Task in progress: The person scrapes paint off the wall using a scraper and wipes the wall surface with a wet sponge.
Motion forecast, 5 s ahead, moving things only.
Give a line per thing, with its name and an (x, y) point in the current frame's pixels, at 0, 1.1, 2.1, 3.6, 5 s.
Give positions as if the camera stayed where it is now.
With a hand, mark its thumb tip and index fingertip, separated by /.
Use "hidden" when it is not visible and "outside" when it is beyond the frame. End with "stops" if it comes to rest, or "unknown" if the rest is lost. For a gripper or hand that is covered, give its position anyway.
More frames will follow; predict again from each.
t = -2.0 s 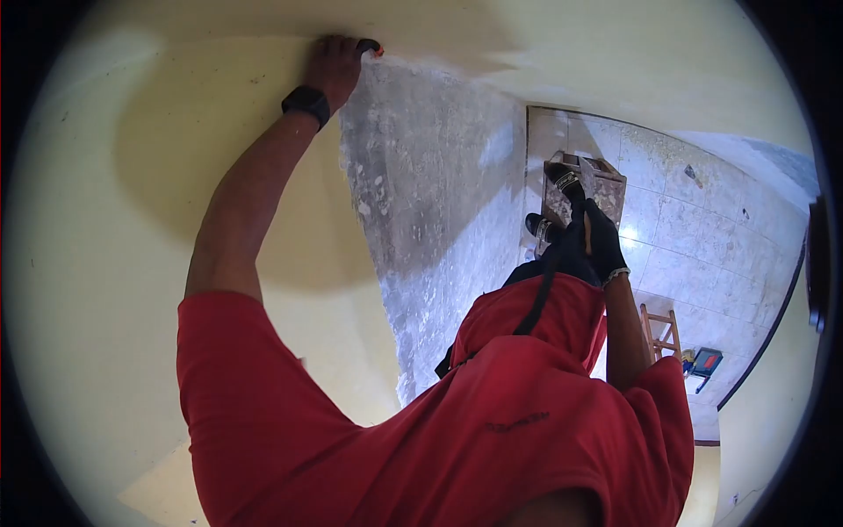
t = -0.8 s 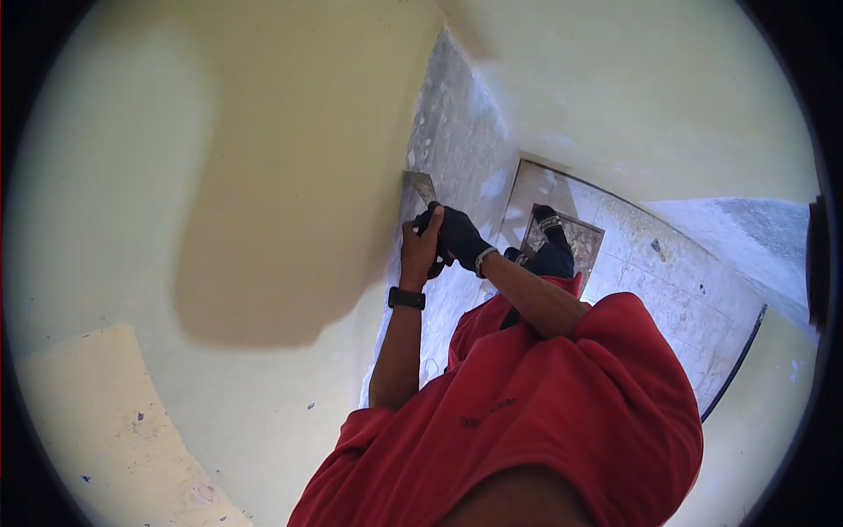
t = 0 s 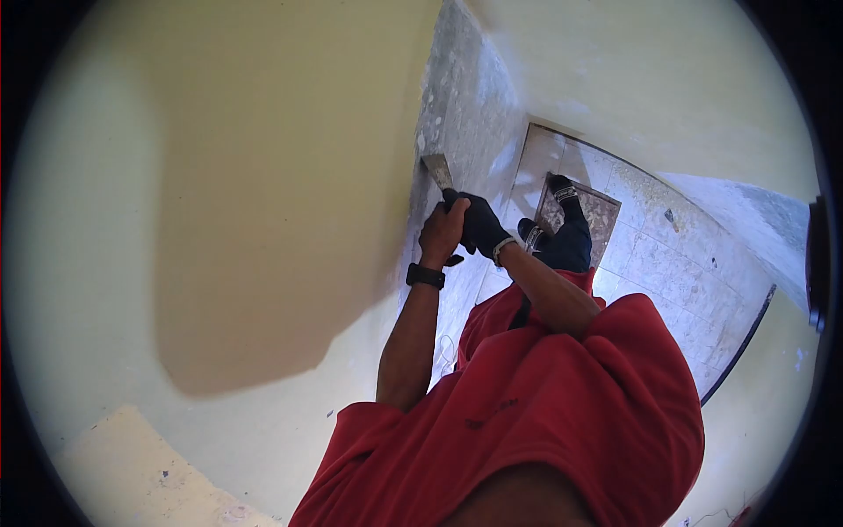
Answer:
tool with black and orange handle: (452, 260) (461, 252) (463, 251) (464, 244) (456, 267)
left hand: (464, 198)/(453, 211) (463, 191)/(457, 200) (465, 188)/(459, 199) (460, 186)/(455, 192) (458, 190)/(443, 209)

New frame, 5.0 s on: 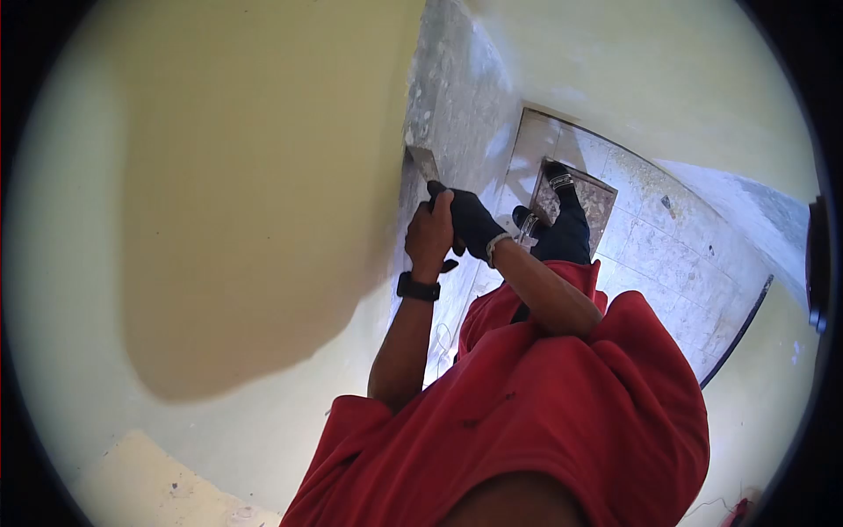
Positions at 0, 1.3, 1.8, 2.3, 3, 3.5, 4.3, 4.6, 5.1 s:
metal paint scraper with dark handle: (433, 182) (433, 175) (430, 155) (432, 171) (436, 132) (439, 140) (438, 130) (439, 127) (443, 124)
tool with black and orange handle: (448, 266) (445, 256) (445, 236) (449, 256) (453, 215) (460, 226) (460, 209) (460, 209) (471, 208)
left hand: (448, 188)/(434, 207) (448, 188)/(435, 205) (445, 172)/(434, 194) (446, 177)/(435, 198) (450, 145)/(441, 170) (454, 146)/(445, 173) (452, 142)/(447, 165) (454, 140)/(446, 165) (459, 127)/(450, 155)
right hand: (438, 188)/(432, 205) (433, 186)/(431, 205) (434, 178)/(431, 195) (433, 175)/(432, 198) (439, 155)/(438, 171) (443, 152)/(444, 169) (441, 148)/(444, 164) (443, 143)/(444, 164) (444, 134)/(447, 149)

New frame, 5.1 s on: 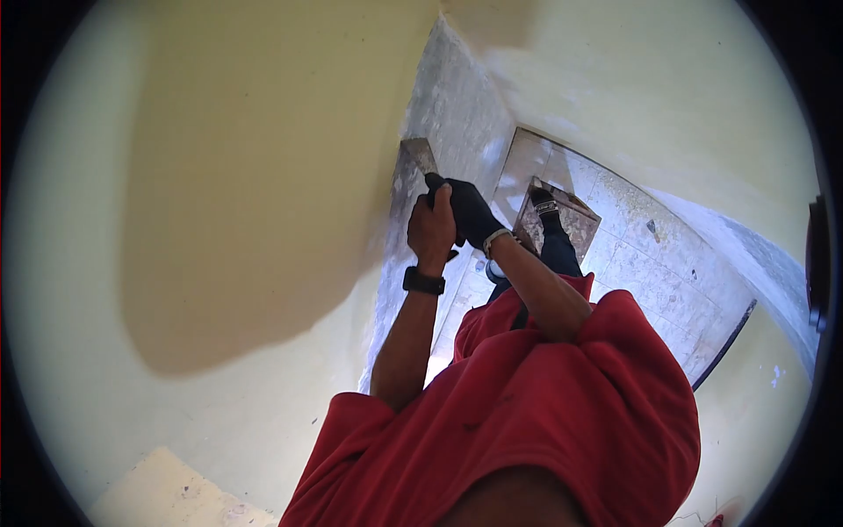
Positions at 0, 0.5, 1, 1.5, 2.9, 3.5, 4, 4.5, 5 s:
metal paint scraper with dark handle: (431, 174) (429, 166) (427, 137) (438, 100) (427, 155) (424, 220) (400, 290) (399, 286) (398, 258)
tool with black and orange handle: (450, 254) (450, 232) (450, 210) (450, 187) hidden (435, 295) hidden hidden hidden
left hand: (445, 181)/(435, 202) (439, 177)/(431, 196) (440, 157)/(424, 180) (453, 120)/(434, 150) (445, 165)/(432, 193) (443, 227)/(433, 249) (412, 302)/(403, 303) (408, 292)/(401, 304) (405, 275)/(398, 289)
right hand: (431, 185)/(433, 198) (429, 176)/(428, 200) (428, 158)/(423, 178) (437, 129)/(434, 146) (431, 159)/(429, 188) (428, 226)/(428, 247) (396, 311)/(395, 304) (395, 294)/(397, 302) (392, 279)/(394, 283)

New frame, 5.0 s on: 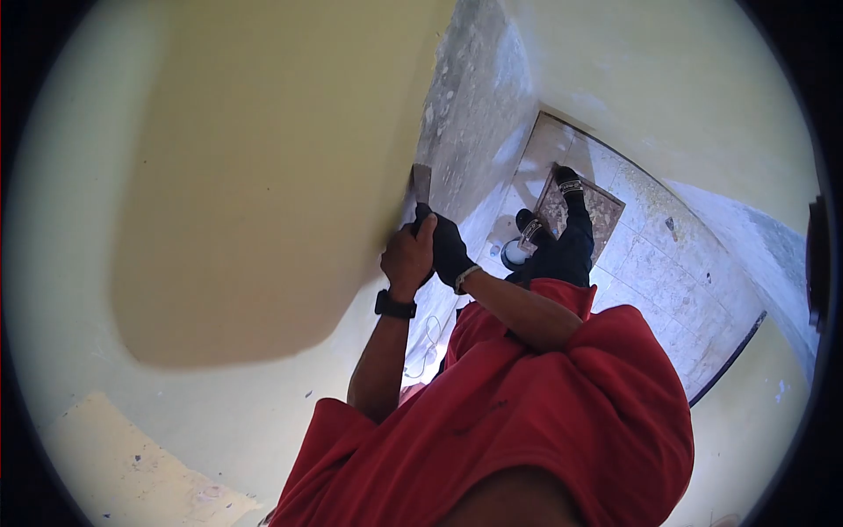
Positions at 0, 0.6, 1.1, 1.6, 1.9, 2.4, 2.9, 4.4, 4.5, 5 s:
metal paint scraper with dark handle: (421, 203) (420, 229) (428, 183) (431, 200) (438, 158) (435, 190) (435, 196) (409, 245) (412, 247) (405, 269)
tool with black and orange handle: hidden hidden hidden hidden (446, 238) (444, 276) (442, 280) hidden hidden hidden
left hand: (430, 220)/(418, 241) (431, 234)/(419, 251) (438, 200)/(426, 224) (442, 205)/(430, 228) (448, 178)/(432, 200) (447, 194)/(431, 217) (446, 203)/(437, 225) (426, 269)/(406, 270) (425, 262)/(408, 273) (420, 274)/(406, 292)
right hand: (413, 226)/(415, 234) (415, 250)/(415, 244) (419, 216)/(421, 213) (424, 215)/(427, 216) (431, 189)/(429, 188) (433, 199)/(429, 210) (433, 205)/(432, 222) (404, 276)/(403, 264) (406, 274)/(403, 262) (400, 286)/(402, 283)

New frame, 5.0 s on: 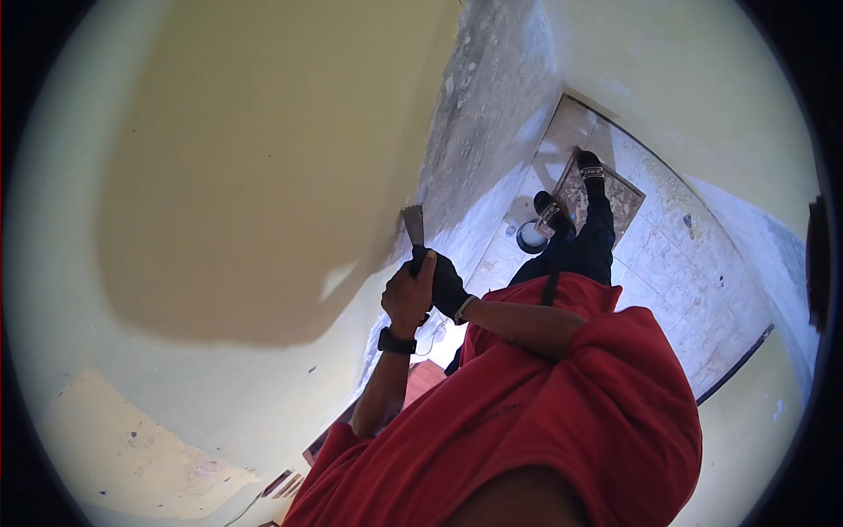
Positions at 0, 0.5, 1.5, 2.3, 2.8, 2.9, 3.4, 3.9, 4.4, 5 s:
metal paint scraper with dark handle: (418, 245) (421, 214) (422, 244) (423, 241) (426, 221) (427, 240) (423, 224) (432, 211) (430, 228) (430, 215)
left hand: (433, 252)/(418, 269) (430, 232)/(414, 249) (432, 251)/(424, 270) (431, 248)/(420, 263) (433, 235)/(425, 260) (436, 246)/(427, 269) (433, 237)/(422, 257) (443, 225)/(431, 246) (443, 235)/(432, 256) (439, 227)/(428, 248)
right hand: (412, 262)/(414, 259) (413, 242)/(413, 239) (418, 261)/(422, 261) (417, 254)/(418, 257) (417, 250)/(421, 248) (422, 258)/(425, 259) (414, 252)/(419, 247) (425, 240)/(427, 234) (426, 250)/(429, 247) (423, 240)/(427, 240)

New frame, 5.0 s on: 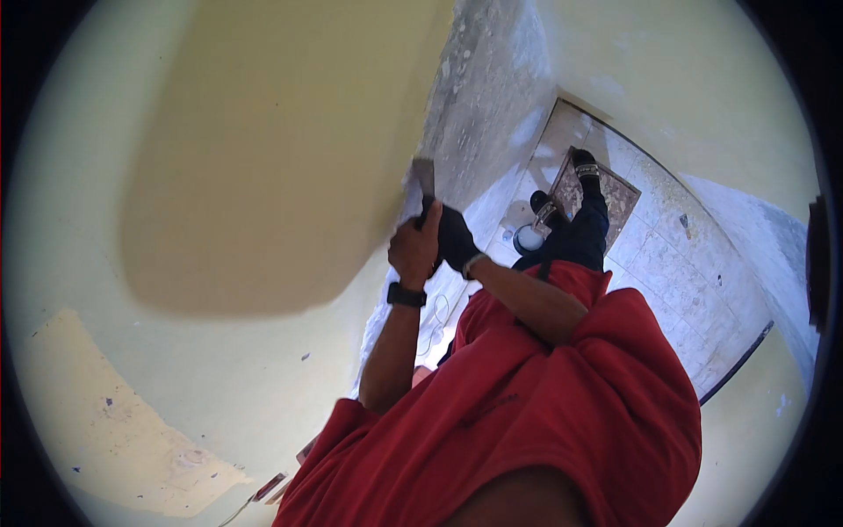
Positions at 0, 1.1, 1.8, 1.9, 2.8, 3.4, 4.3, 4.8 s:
metal paint scraper with dark handle: (428, 196) (433, 199) (443, 160) (440, 163) (458, 85) (467, 72) (535, 40) (483, 91)
tool with black and orange handle: hidden (446, 278) (450, 245) (447, 251) (457, 174) (467, 172) (596, 103) (556, 131)
left hand: (437, 205)/(426, 231) (443, 203)/(436, 227) (453, 163)/(440, 194) (452, 166)/(440, 196) (467, 103)/(450, 142) (480, 76)/(459, 116) (553, 11)/(584, 59) (471, 67)/(520, 84)
right hand: (421, 221)/(424, 223) (429, 218)/(432, 219) (435, 177)/(441, 179) (435, 179)/(440, 184) (454, 110)/(450, 131) (465, 78)/(461, 101) (569, 48)/(556, 42) (525, 97)/(513, 83)

